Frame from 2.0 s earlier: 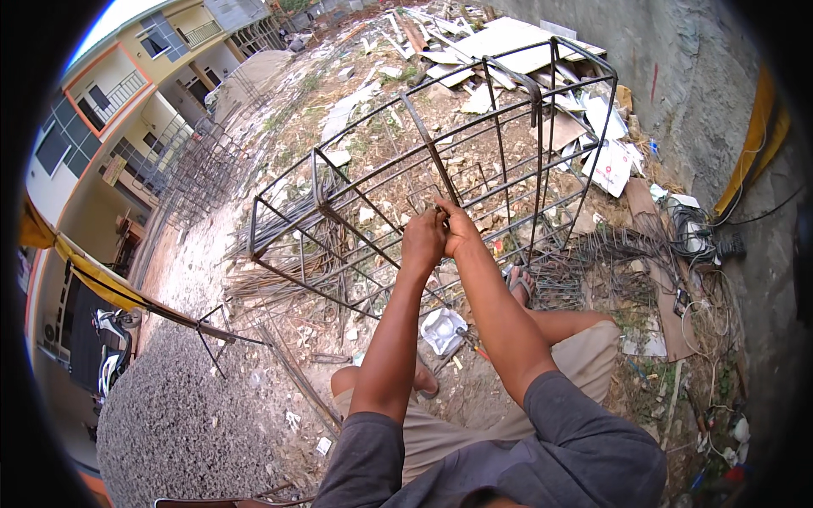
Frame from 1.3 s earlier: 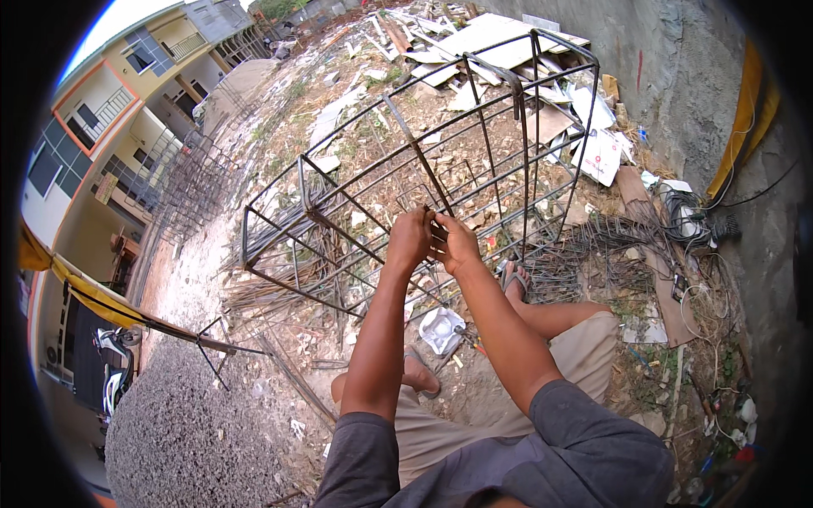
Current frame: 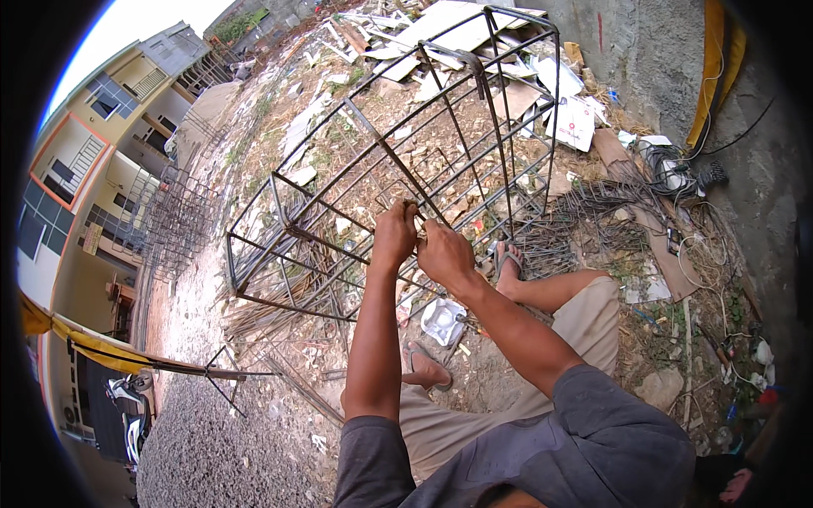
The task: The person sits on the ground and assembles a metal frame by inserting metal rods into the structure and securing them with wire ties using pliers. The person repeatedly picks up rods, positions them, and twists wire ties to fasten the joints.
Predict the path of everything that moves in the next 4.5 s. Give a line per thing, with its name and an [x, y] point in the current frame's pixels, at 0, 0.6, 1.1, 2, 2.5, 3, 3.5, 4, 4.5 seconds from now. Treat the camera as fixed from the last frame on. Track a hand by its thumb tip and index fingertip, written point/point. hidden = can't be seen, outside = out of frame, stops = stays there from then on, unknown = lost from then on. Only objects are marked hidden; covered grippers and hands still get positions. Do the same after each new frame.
orange-handled pliers: [474, 325] [474, 325] [474, 325] [474, 325] [474, 325] [482, 328] [480, 311] [450, 250] [433, 253]
left hand: [413, 206]/[411, 209] [412, 207]/[411, 207] [411, 207]/[412, 208] [411, 205]/[409, 208] [410, 206]/[410, 206] [412, 219]/[414, 215] [414, 213]/[412, 195] [430, 235]/[421, 222] [412, 217]/[429, 209]
right hand: [423, 243]/[429, 233] [440, 212]/[445, 215] [418, 227]/[419, 236] [429, 232]/[436, 236] [478, 268]/[477, 281] [492, 339]/[497, 332] [479, 324]/[481, 331] [490, 274]/[484, 263] [477, 269]/[479, 265]

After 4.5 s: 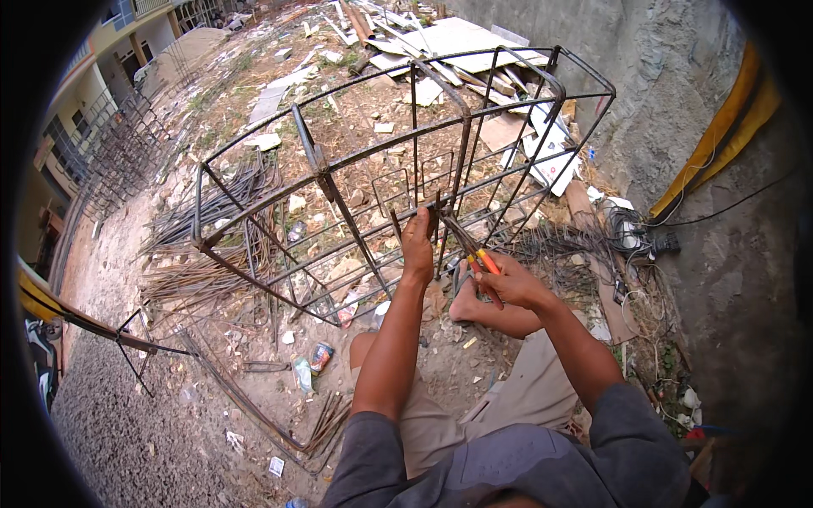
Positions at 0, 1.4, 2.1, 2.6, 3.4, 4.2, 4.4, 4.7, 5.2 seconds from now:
orange-handled pliers: [474, 251] [473, 251] [475, 268] [481, 250] [488, 250] [478, 314] [477, 323] [469, 349] [444, 371]
thin tie wire: [436, 212] [443, 213] [446, 210] [444, 208] [445, 221] [448, 299] [431, 307] [439, 298] [432, 294]
left hand: [420, 209]/[436, 206] [429, 206]/[444, 203] [430, 205]/[441, 203] [429, 206]/[444, 203] [438, 232]/[439, 221] [448, 299]/[446, 307] [428, 303]/[423, 308] [436, 295]/[436, 296] [433, 293]/[430, 296]
right hand: [478, 280]/[478, 276] [472, 278]/[482, 265] [496, 271]/[471, 290] [495, 278]/[503, 270] [502, 276]/[508, 250] [477, 323]/[458, 317] [475, 336]/[465, 326] [461, 359]/[467, 358] [434, 300]/[430, 300]

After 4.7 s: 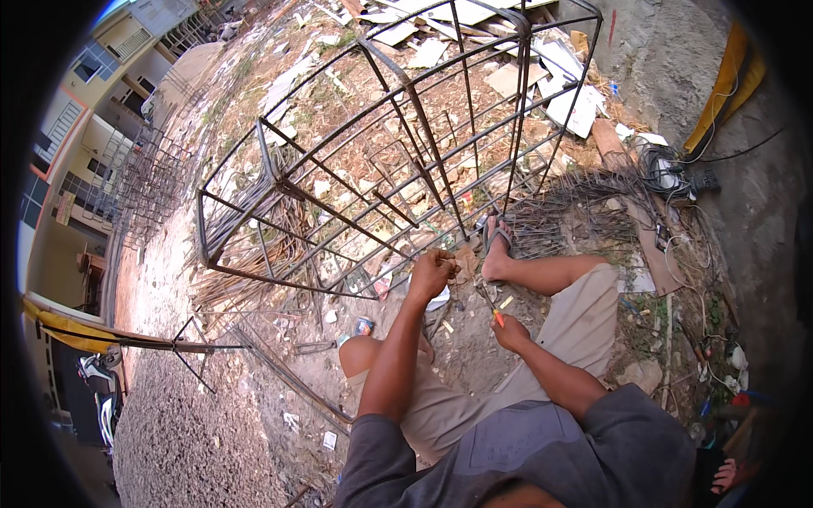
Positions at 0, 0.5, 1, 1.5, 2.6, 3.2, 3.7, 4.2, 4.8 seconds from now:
orange-handled pliers: [495, 311] [470, 337] stops
thin tie wire: [455, 263] [448, 260] [425, 242] [420, 242] [415, 239] [420, 232] [423, 238] stops
left hand: [451, 261]/[452, 261] [448, 259]/[446, 262] [416, 238]/[404, 228] [412, 239]/[407, 231] [412, 240]/[410, 232] [411, 233]/[406, 221] [413, 235]/[414, 231] [416, 241]/[413, 235] [422, 240]/[420, 234]
right hand: [491, 322]/[498, 320] [450, 266]/[447, 266] [430, 246]/[431, 245] [423, 252]/[426, 253] [420, 236]/[420, 240] [425, 233]/[425, 234] stops

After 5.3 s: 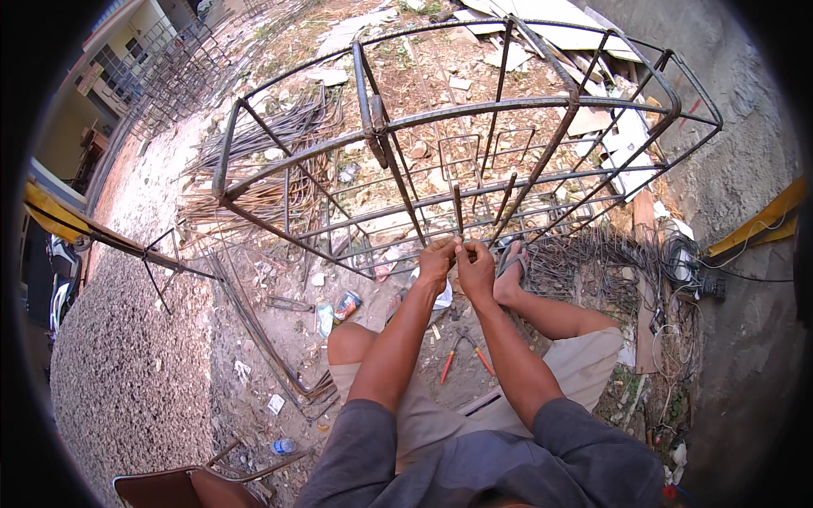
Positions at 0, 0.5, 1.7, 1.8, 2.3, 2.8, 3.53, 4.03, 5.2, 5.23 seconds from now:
right hand: [459, 247]/[463, 251] [470, 250]/[469, 246] [472, 221]/[467, 227] [477, 236]/[473, 243] [475, 240]/[468, 235] [473, 239]/[468, 230] [476, 243]/[472, 244] [466, 242]/[475, 247] [462, 259]/[461, 252] [465, 265]/[465, 259]

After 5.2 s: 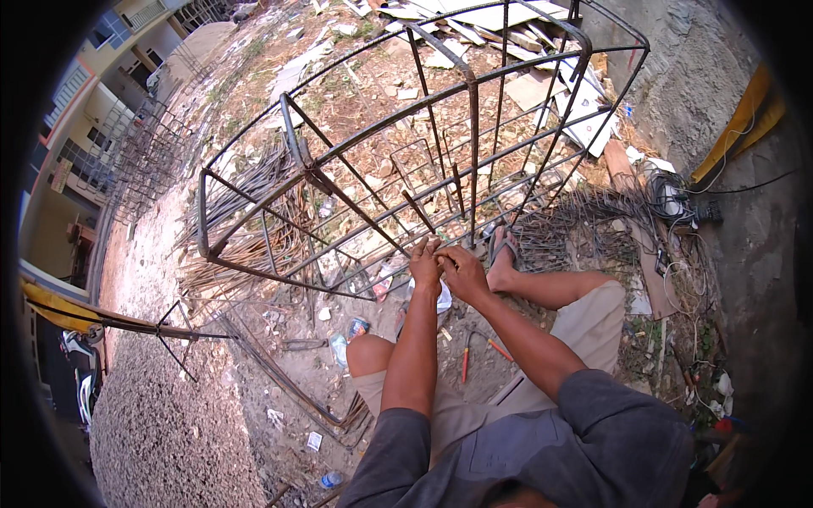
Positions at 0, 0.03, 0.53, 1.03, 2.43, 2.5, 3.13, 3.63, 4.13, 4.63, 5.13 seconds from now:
thin tie wire: [438, 254] [442, 258] [472, 320] [476, 326] [473, 352] [473, 351] [472, 351] [471, 351] [471, 349] [476, 350] [479, 354]
left hand: [430, 243]/[425, 235] [433, 246]/[430, 239] [468, 312]/[461, 295] [471, 312]/[468, 307] [465, 355]/[463, 351] [465, 354]/[464, 350] [462, 356]/[461, 354] [464, 357]/[462, 355] [463, 354]/[463, 351] [466, 362]/[466, 358] [469, 370]/[474, 363]
right hand: [442, 259]/[440, 253] [447, 264]/[446, 259] [479, 332]/[478, 336] [478, 335]/[476, 337] [481, 353]/[482, 355] [482, 353]/[483, 354] [477, 356]/[479, 356] [477, 355]/[479, 355] [479, 351]/[482, 350] [485, 348]/[487, 345] [487, 352]/[487, 348]

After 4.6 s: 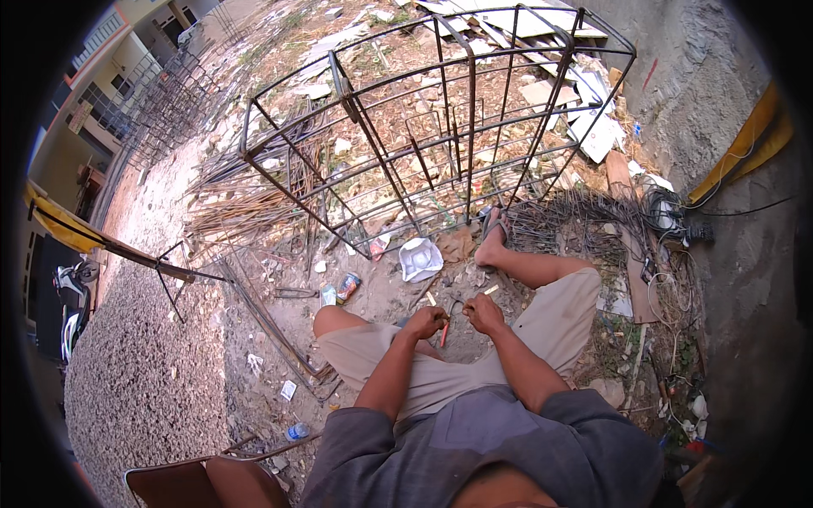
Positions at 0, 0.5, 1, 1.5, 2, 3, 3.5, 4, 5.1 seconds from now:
L-shaped rebar rod: hidden hidden hidden hidden hidden [320, 373] [325, 366] [324, 374] [343, 341]
left hand: [445, 324]/[446, 321] [447, 332]/[453, 327] [453, 326]/[456, 322] [441, 324]/[442, 322] [439, 322]/[436, 319] [334, 368]/[322, 372] [338, 356]/[332, 359] [330, 364]/[326, 372] [340, 336]/[341, 341]
right hand: [465, 312]/[467, 310] [466, 316]/[467, 313] [467, 309]/[469, 307] [457, 317]/[457, 312] [456, 327]/[456, 326] [416, 281]/[415, 287] [437, 301]/[438, 302] [431, 304]/[432, 305] [438, 304]/[439, 303]

